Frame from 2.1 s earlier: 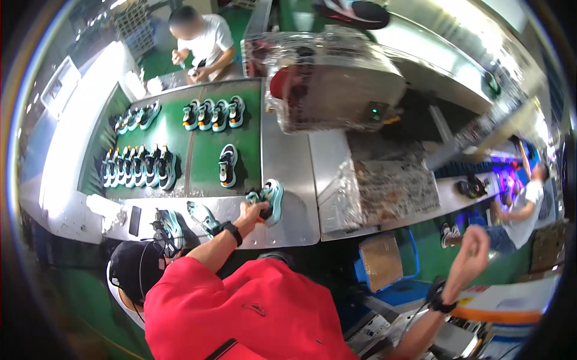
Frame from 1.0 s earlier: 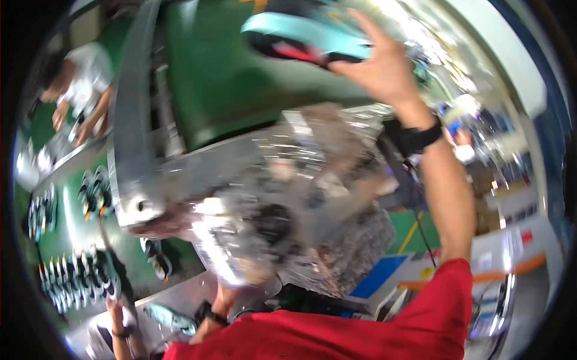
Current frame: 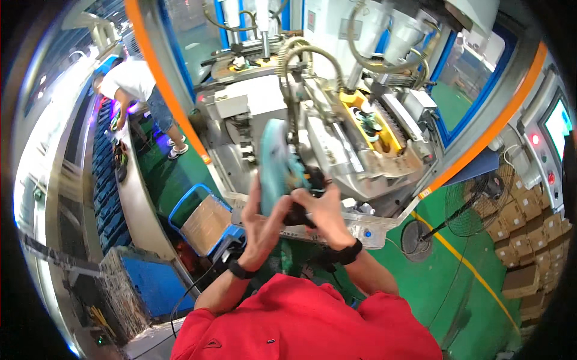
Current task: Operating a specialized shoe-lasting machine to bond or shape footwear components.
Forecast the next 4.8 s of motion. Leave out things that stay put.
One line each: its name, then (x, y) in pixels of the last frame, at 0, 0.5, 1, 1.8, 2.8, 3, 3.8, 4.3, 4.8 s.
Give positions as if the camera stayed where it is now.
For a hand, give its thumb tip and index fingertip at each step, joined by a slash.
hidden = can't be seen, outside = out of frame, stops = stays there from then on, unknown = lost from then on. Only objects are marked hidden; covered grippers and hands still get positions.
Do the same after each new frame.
black and turquoise sneaker: (287, 171) (406, 181) (380, 120) (312, 118) hidden hidden hidden hidden hidden
black and turquoise sneaker: (366, 123) (330, 116) (318, 121) (212, 229) outside outside hidden hidden outside
black and turquoise sneaker: hidden hidden hidden hidden (37, 239) (37, 239) (38, 254) hidden (69, 300)
left hand: (284, 199)/(259, 170) (340, 129)/(325, 125) (317, 131)/(318, 132) (225, 254)/(225, 249) outside outside outside (178, 345)/(176, 341) (77, 314)/(71, 286)
right hand: (294, 193)/(306, 171) (411, 192)/(422, 181) (384, 113)/(394, 113) (281, 173)/(278, 168) (72, 266)/(71, 260) (47, 273)/(43, 264) (42, 266)/(36, 243) unknown

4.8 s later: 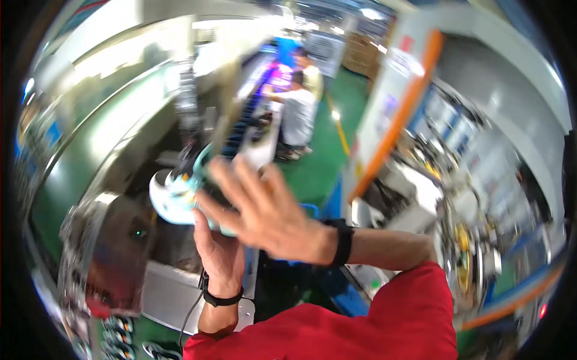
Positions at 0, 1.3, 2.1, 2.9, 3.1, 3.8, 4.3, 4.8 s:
black and turquoise sneaker: hidden (434, 240) (341, 266) (219, 340) (177, 344) (165, 350) stops
black and turquoise sneaker: (188, 193) (471, 285) (438, 231) hidden hidden hidden hidden hidden
left hand: (185, 217)/(206, 187) (432, 241)/(428, 240) (335, 281)/(330, 276) (220, 342)/(220, 343) (180, 346)/(179, 349) outside (313, 359)/(321, 335) (260, 302)/(266, 298)
right hand: (234, 212)/(205, 186) (475, 288)/(481, 286) (425, 239)/(425, 234) (351, 257)/(349, 254) (312, 233)/(309, 229) (227, 178)/(234, 177) (220, 185)/(227, 188) (216, 189)/(224, 187)

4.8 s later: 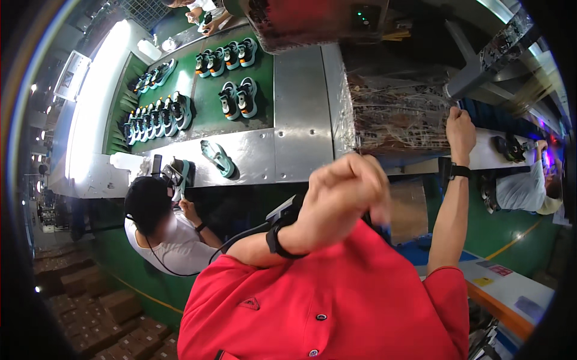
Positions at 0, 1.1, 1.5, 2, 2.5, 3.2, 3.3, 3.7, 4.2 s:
right hand: (456, 107)/(459, 118) (453, 104)/(454, 114) (445, 105)/(446, 114) (447, 100)/(449, 110) (448, 107)/(450, 117) (447, 97)/(448, 107) (446, 103)/(446, 113) (454, 106)/(455, 115) (447, 113)/(450, 116)

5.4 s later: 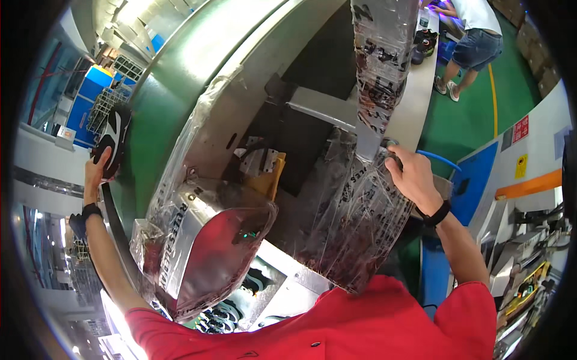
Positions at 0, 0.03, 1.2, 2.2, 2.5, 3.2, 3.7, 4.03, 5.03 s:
black and turquoise sneaker: hidden hidden hidden (523, 304) (523, 304) (525, 292) (521, 299) (513, 298) (476, 300)
black and turquoise sneaker: (112, 141) (113, 141) (409, 267) (413, 293) (484, 359) hidden hidden (525, 288) hidden
right hand: (388, 160)/(392, 149) (388, 160)/(391, 149) (400, 230)/(396, 177) (401, 242)/(422, 215) (465, 322)/(489, 303) unknown

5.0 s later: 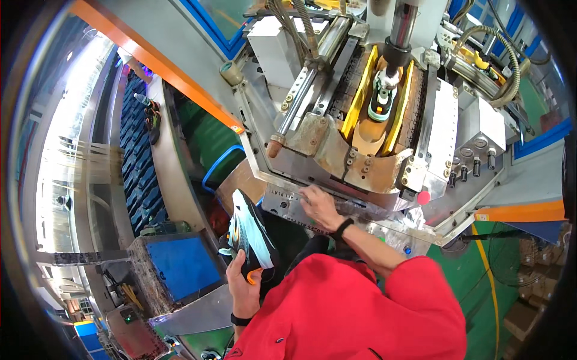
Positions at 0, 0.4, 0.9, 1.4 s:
black and turquoise sneaker: (248, 236) (257, 231) (250, 247) (238, 317)
left hand: (241, 252)/(244, 247) (248, 246)/(251, 238) (256, 270)/(258, 265) (242, 316)/(246, 314)
right hand: (305, 198)/(305, 192) outside outside unknown

